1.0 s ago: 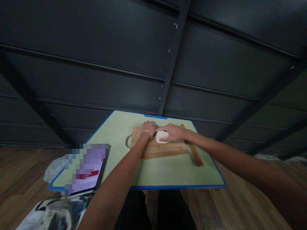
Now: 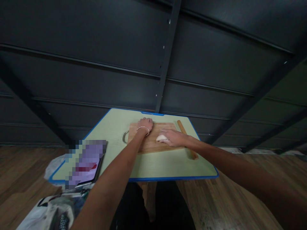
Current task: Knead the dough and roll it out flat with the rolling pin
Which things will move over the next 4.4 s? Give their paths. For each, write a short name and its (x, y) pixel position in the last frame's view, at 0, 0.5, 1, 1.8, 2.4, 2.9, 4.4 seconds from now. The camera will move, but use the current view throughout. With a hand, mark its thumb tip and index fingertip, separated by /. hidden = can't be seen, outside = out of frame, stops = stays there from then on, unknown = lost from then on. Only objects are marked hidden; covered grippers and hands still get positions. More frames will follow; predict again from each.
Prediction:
lump of white dough: (162, 138) (164, 134) (164, 134) (162, 132) (159, 130) (168, 137) (160, 136)
right hand: (161, 142)/(158, 138) (161, 134)/(158, 132) (163, 132)/(158, 130) (161, 135)/(162, 130) (155, 135)/(158, 125) (167, 139)/(162, 135) (153, 126)/(154, 127)

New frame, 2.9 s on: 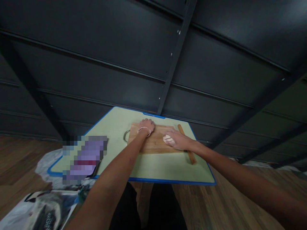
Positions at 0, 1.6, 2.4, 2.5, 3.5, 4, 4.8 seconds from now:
lump of white dough: (168, 139) (160, 138) (159, 134) (159, 133) (159, 140) (156, 138) (158, 140)
right hand: (167, 142)/(163, 137) (154, 128)/(155, 129) (156, 136)/(155, 134) (156, 134)/(155, 134) (158, 138)/(157, 141) (155, 138)/(155, 139) (151, 143)/(149, 142)

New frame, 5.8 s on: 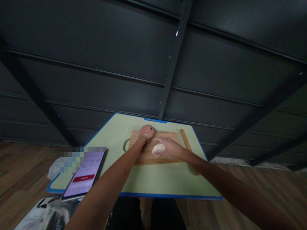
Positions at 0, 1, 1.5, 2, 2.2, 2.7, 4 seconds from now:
lump of white dough: (159, 149) (165, 145) (166, 153) (167, 154) (171, 155) (165, 145) (165, 151)
right hand: (155, 152)/(153, 144) (167, 146)/(165, 144) (162, 153)/(163, 154) (162, 162)/(165, 153) (168, 165)/(168, 154) (162, 148)/(166, 139) (164, 147)/(160, 150)

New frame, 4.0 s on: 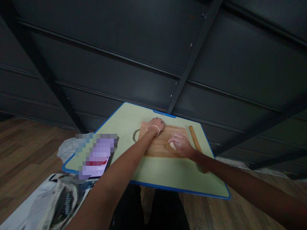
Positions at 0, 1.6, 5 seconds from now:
right hand: (173, 141)/(168, 144) (166, 152)/(167, 135) (166, 142)/(165, 134)

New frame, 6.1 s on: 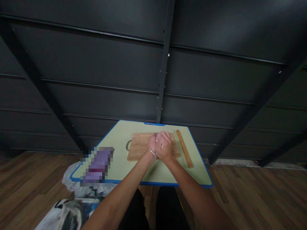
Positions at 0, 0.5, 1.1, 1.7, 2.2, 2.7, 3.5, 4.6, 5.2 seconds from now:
left hand: (159, 131)/(158, 136) (149, 126)/(152, 132) unknown
right hand: (158, 136)/(154, 141) (158, 135)/(152, 135) (154, 142)/(149, 142) (151, 143)/(149, 147) (153, 150)/(153, 144) (160, 138)/(156, 138) (150, 146)/(149, 145) (149, 136)/(153, 140) (157, 143)/(155, 147)

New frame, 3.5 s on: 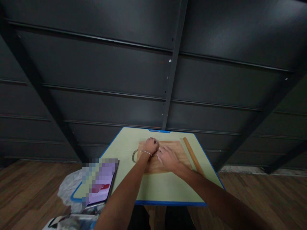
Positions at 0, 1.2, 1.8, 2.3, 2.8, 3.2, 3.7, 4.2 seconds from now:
lump of white dough: hidden (166, 151) (168, 155) (169, 158) (165, 153) (171, 154) (169, 155) (168, 157)
right hand: (158, 156)/(156, 155) (157, 145)/(160, 150) (166, 153)/(164, 157) (163, 156)/(165, 161) (160, 154)/(160, 155) (171, 160)/(168, 152) (170, 161)/(165, 154) (165, 158)/(163, 151)

